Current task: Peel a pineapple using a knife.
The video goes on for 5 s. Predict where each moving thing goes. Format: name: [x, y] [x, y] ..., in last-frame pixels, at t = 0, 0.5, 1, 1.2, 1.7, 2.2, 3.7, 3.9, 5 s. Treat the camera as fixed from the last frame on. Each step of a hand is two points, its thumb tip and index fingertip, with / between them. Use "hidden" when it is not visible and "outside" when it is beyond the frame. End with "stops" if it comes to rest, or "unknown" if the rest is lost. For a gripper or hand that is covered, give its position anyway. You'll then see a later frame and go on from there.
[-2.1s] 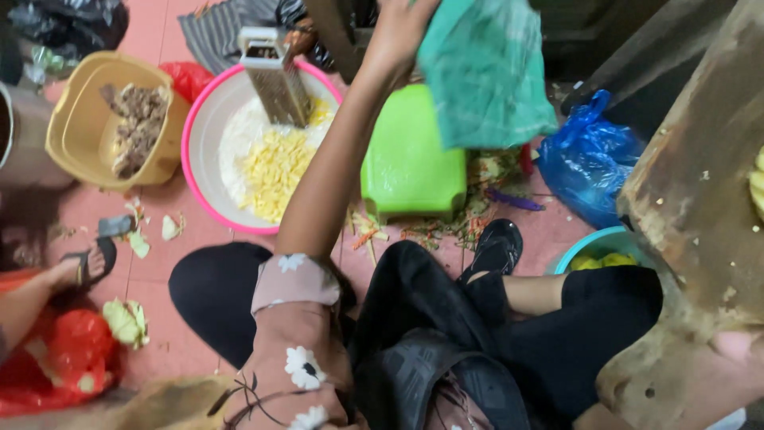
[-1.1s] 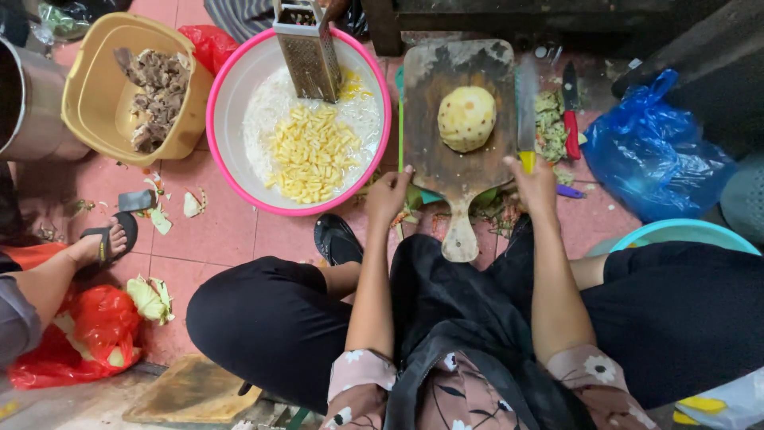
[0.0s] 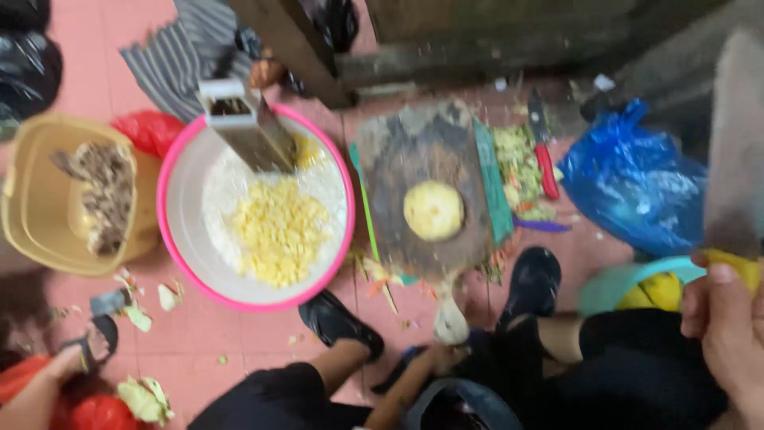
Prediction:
peeled pineapple: [433, 210] [433, 210] [414, 185] [438, 203] [408, 233] [440, 286] [404, 257] [404, 261] [408, 270]
large knife with yellow handle: [734, 197] [699, 152] [651, 327] [677, 363] [523, 272] [504, 286] [448, 339] [447, 344] [449, 349]
left hand: [468, 349]/[467, 351] [465, 314]/[457, 314] [436, 207]/[458, 174] [439, 207]/[455, 188] [397, 257]/[387, 232] [372, 315]/[415, 289] [387, 305]/[387, 261] [388, 308]/[387, 264] [389, 316]/[386, 272]
right hand: [728, 265]/[700, 281] [693, 225]/[686, 220] [635, 357]/[626, 353] [664, 378]/[634, 366] [508, 306]/[501, 304] [499, 342]/[487, 300] [455, 388]/[464, 348] stops

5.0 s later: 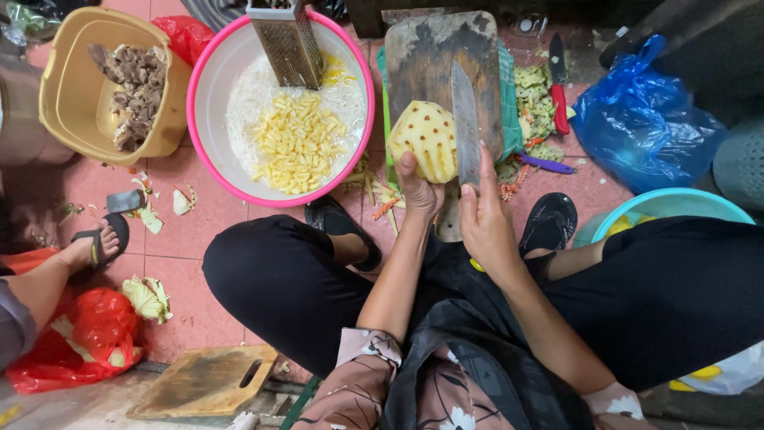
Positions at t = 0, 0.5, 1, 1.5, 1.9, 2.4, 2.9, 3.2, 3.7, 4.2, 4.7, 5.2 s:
peeled pineapple: [425, 141] [430, 147] [428, 143] [427, 143] [447, 145] [457, 168] [425, 152] [443, 139] [430, 141] [435, 124] [443, 102] [436, 120]
large knife with yellow handle: [467, 149] [476, 130] [472, 132] [474, 156] [547, 125] [543, 115] [497, 135] [492, 135] [461, 121] [480, 132] [492, 107] [477, 121]
left hand: [408, 155]/[407, 127] [415, 160]/[410, 132] [414, 157]/[408, 130] [432, 159]/[393, 121] [452, 162]/[409, 124] [428, 169]/[439, 149] [386, 153]/[409, 132] [433, 134]/[420, 130] [443, 160]/[406, 129] [436, 142]/[408, 114] [425, 71]/[413, 90] [425, 79]/[410, 95]
right hand: [467, 190]/[482, 143] [472, 177]/[488, 127] [470, 175]/[484, 129] [477, 160]/[475, 131] [538, 140]/[535, 131] [509, 158]/[516, 163] [471, 170]/[508, 133] [464, 145]/[481, 143] [452, 169]/[472, 132] [480, 181]/[478, 142] [492, 150]/[502, 109] [488, 164]/[485, 129]

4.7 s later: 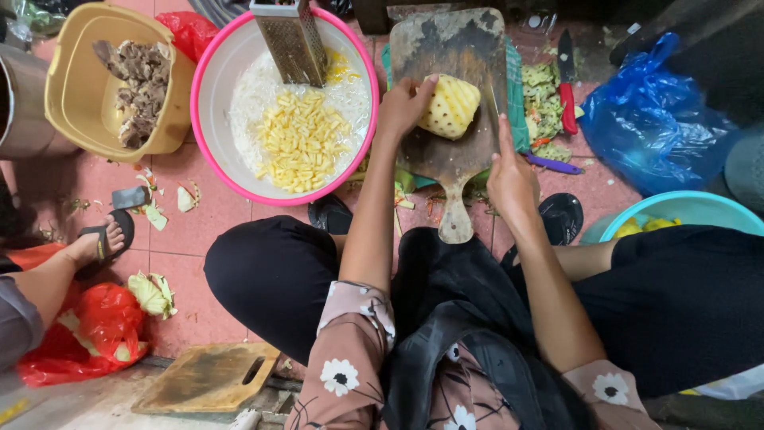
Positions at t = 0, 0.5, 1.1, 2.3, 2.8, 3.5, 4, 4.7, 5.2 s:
peeled pineapple: [449, 106] [441, 125] [438, 145] [438, 146] [438, 130] [450, 112] [448, 109] [445, 106] [452, 112]
large knife with yellow handle: [498, 113] [483, 127] [461, 157] [447, 154] [447, 129] [455, 118] [456, 103] [462, 82] [473, 87]
left hand: [430, 75]/[418, 94] [431, 85]/[415, 98] [444, 162]/[415, 114] [442, 164]/[417, 136] [446, 143]/[418, 120] [453, 135]/[428, 98] [454, 124]/[430, 98] [457, 114]/[427, 97] [457, 127]/[432, 103]
right hand: [498, 157]/[509, 116] [493, 172]/[491, 136] [477, 212]/[469, 171] [477, 215]/[457, 170] [476, 188]/[456, 143] [483, 185]/[462, 138] [482, 156]/[463, 110] [482, 125]/[460, 86] [485, 117]/[479, 74]

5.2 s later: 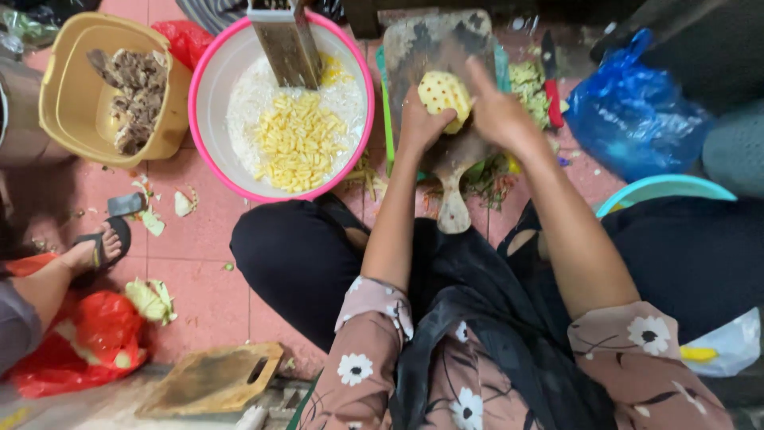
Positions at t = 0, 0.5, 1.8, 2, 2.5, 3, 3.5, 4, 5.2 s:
peeled pineapple: [444, 100] [438, 99] [435, 114] stops
large knife with yellow handle: [466, 69] [463, 95] [459, 98] [448, 93] [432, 80] [441, 85] [428, 98] [427, 98] [468, 50]
left hand: [450, 114]/[425, 92] [444, 115]/[417, 91] [443, 140]/[413, 96] [442, 139]/[413, 96] [442, 138]/[412, 99] stops
right hand: [478, 97]/[471, 58] [470, 120]/[473, 82] [465, 120]/[465, 83] [456, 130]/[451, 93] [447, 117]/[444, 78] [454, 119]/[443, 79] [460, 132]/[437, 101] [461, 134]/[438, 101] [495, 91]/[474, 54]

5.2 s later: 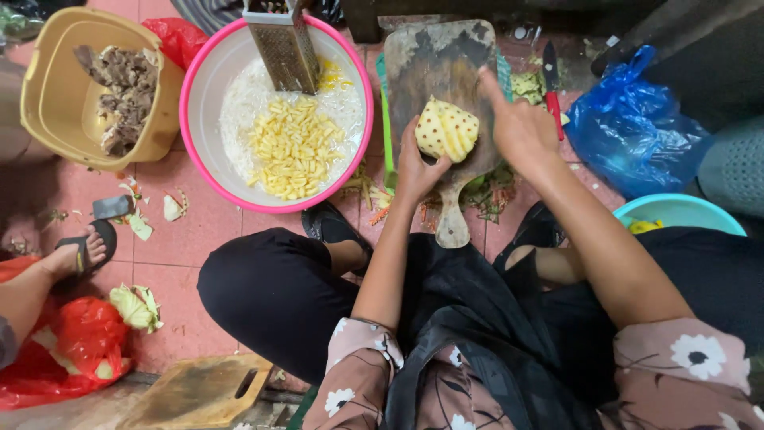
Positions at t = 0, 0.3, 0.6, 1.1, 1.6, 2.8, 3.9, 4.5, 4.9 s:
peeled pineapple: [446, 130] [447, 134] [449, 132] [462, 105] [462, 105] [447, 134] stops
large knife with yellow handle: [480, 69] [426, 88] [426, 79] [483, 52] [467, 55] [457, 155] [452, 125] [449, 121] [480, 113]
left hand: [446, 157]/[417, 118] [444, 162]/[420, 116] [445, 163]/[420, 114] [461, 115]/[437, 31] [473, 116]/[454, 86] [439, 136]/[421, 116] [444, 132]/[419, 112] stops
right hand: [505, 111]/[485, 73] [439, 121]/[440, 100] [450, 108]/[454, 103] [486, 93]/[488, 78] [465, 89]/[473, 83] [483, 219]/[468, 180] [478, 169]/[452, 127] [465, 155]/[447, 115] [483, 160]/[484, 114]

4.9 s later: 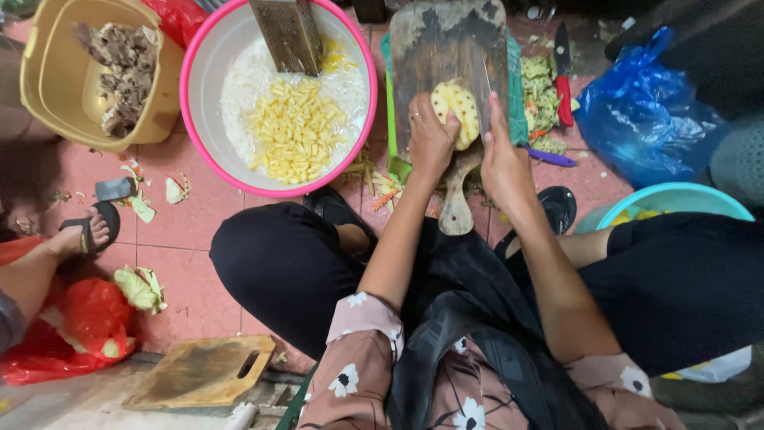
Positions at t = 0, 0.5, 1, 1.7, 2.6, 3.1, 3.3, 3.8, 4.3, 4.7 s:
large knife with yellow handle: [488, 90] [478, 116] [473, 100] [475, 105] [482, 141] [470, 111] [473, 109] [472, 100] [475, 105] [492, 116]
right hand: [489, 138]/[492, 91] [484, 145]/[485, 103] [473, 134]/[472, 92] [481, 110]/[480, 80] [490, 169]/[494, 145] [487, 149]/[484, 132] [489, 131]/[486, 118] [482, 125]/[485, 107] [474, 138]/[490, 106] [486, 131]/[491, 137]

